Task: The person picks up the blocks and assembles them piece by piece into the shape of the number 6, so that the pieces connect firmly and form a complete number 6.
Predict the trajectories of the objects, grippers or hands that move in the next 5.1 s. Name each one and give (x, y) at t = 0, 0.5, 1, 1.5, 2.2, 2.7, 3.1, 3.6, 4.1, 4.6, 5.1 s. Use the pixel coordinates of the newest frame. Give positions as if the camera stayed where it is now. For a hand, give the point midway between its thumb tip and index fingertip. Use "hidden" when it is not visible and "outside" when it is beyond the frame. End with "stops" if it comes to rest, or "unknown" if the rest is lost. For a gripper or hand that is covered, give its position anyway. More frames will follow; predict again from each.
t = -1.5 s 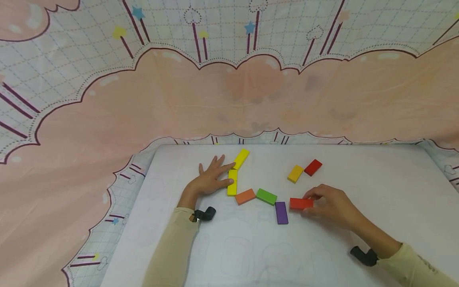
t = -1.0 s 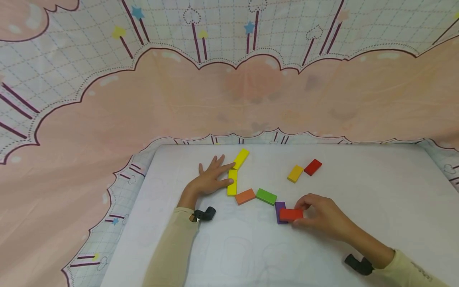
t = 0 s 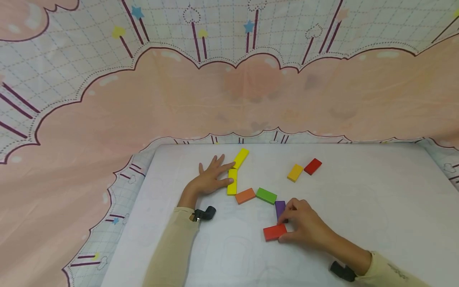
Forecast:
right hand: (273, 233) (271, 233) (279, 207) (279, 209) (272, 233) (271, 232) (270, 232) (280, 201) (301, 168) (307, 165) (308, 165)

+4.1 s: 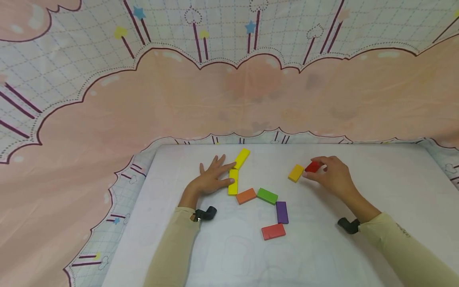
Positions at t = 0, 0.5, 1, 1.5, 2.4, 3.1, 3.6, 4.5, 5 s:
red rectangular block: (313, 167) (314, 166) (315, 167) (311, 169) (273, 199) (252, 217) (248, 223) stops
right hand: (302, 168) (308, 166) (309, 166) (305, 163) (265, 191) (242, 211) (238, 218) (266, 228) (265, 232)

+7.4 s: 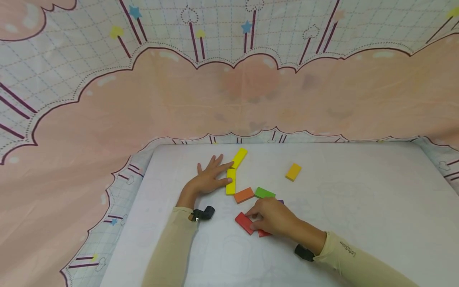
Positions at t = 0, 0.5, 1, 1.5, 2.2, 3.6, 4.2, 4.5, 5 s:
golden yellow rectangular block: (293, 172) (293, 172) (293, 172) (293, 172) (293, 172) (292, 173) (279, 176) (268, 183) (252, 192)
right hand: (243, 223) (256, 225) (252, 226) (243, 224) (267, 187) (290, 170) (275, 172) (263, 180) (247, 193)

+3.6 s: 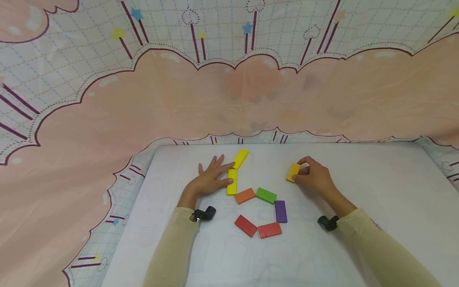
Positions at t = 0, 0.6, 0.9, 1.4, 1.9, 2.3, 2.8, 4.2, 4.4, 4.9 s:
golden yellow rectangular block: (293, 173) (280, 176) (270, 184) (254, 193) (244, 196) (238, 200) (235, 204) (232, 209) stops
right hand: (291, 170) (276, 172) (264, 180) (248, 193) (238, 197) (232, 199) (229, 205) (226, 207) (231, 212) (236, 223)

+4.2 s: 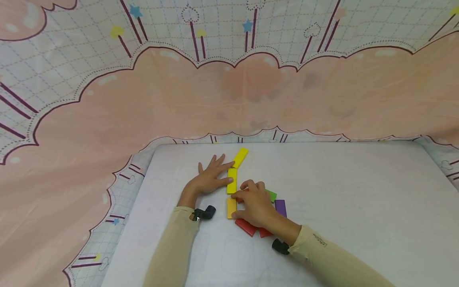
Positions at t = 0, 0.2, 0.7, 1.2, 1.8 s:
right hand: (226, 206) (231, 211) (236, 222) (251, 219) (261, 226)

